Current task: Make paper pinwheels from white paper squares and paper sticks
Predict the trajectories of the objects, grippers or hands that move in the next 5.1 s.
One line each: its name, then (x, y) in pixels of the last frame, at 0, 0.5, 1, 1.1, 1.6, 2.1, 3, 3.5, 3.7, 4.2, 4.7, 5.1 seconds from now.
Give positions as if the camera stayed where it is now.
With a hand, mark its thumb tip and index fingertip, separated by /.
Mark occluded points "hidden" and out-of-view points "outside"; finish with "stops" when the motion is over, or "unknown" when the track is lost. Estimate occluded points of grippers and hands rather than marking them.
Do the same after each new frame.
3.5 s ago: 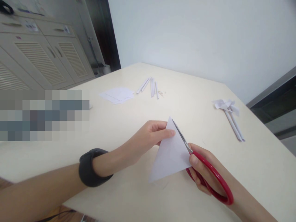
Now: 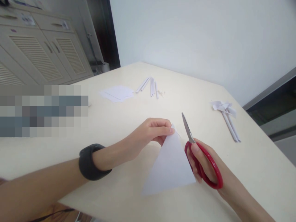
white paper square with diagonal fold: (170, 166) (169, 162) (173, 152) (179, 144) (184, 143) (179, 137) (174, 142) (174, 142) (176, 143) (176, 132) (174, 142) (175, 143)
red-handled scissors: (196, 152) (185, 142) (190, 152) stops
left hand: (178, 130)/(167, 139) (177, 131)/(171, 143) (177, 132)/(178, 134) (180, 143)/(179, 128) (175, 148)/(184, 136) (174, 133)/(176, 136) (175, 148)/(176, 139) (173, 146)/(176, 137) (177, 147)/(179, 137) (180, 142)/(181, 126) (176, 154)/(180, 136) (179, 160)/(182, 139)
right hand: (186, 148)/(195, 160) (189, 145)/(184, 138) (184, 152)/(194, 163) (187, 147)/(197, 158) (187, 145)/(195, 153) (188, 144)/(202, 156) (190, 141)/(198, 153) (191, 138)/(190, 141) (187, 139)/(184, 136) (183, 126)/(179, 126) (186, 136)/(180, 132) (189, 137)/(182, 130)

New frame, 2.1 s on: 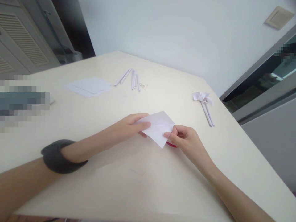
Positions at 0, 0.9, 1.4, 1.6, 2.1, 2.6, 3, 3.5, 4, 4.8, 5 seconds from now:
white paper square with diagonal fold: (157, 128) (154, 133) (155, 133) (157, 133) (155, 123) (153, 132) (153, 134) (155, 133) (153, 137) (157, 131) (160, 127)
left hand: (153, 124)/(156, 127) (154, 138)/(156, 130) (153, 136)/(156, 128) (156, 137)/(159, 128) (158, 132)/(161, 117) (153, 143)/(159, 126) (155, 148)/(160, 129) (157, 152)/(163, 129) (157, 151)/(162, 129) (157, 149)/(162, 131) (155, 135)/(160, 128)
right hand: (166, 133)/(179, 142) (169, 130)/(176, 140) (170, 127)/(169, 130) (166, 128)/(163, 126) (161, 116)/(158, 117) (164, 126)/(159, 122) (167, 126)/(160, 120) (164, 124)/(160, 120) (163, 127)/(159, 122) (168, 123)/(163, 117) (172, 121)/(168, 114)

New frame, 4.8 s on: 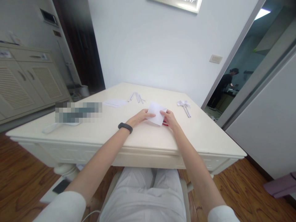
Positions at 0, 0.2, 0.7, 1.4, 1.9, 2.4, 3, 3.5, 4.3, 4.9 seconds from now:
white paper square with diagonal fold: (156, 114) (157, 112) (164, 109) (155, 115) (155, 116) (157, 114) (157, 111) (157, 112) (155, 114) (155, 113)
left hand: (157, 115)/(158, 113) (155, 113)/(157, 112) (147, 104)/(149, 103) (154, 114)/(156, 113) unknown
right hand: (160, 111)/(158, 110) (162, 110)/(160, 108) (169, 108)/(167, 106) (159, 112)/(157, 111) (159, 112)/(157, 112) (166, 109)/(163, 108) (161, 110)/(160, 109) (161, 111)/(159, 109) (158, 113)/(155, 110) (158, 112)/(157, 107)

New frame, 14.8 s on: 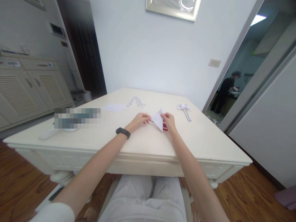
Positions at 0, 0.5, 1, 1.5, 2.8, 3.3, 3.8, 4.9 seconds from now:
white paper square with diagonal fold: (158, 120) (160, 121) (160, 124) (160, 123) (156, 116) (156, 115) (156, 115) (153, 112)

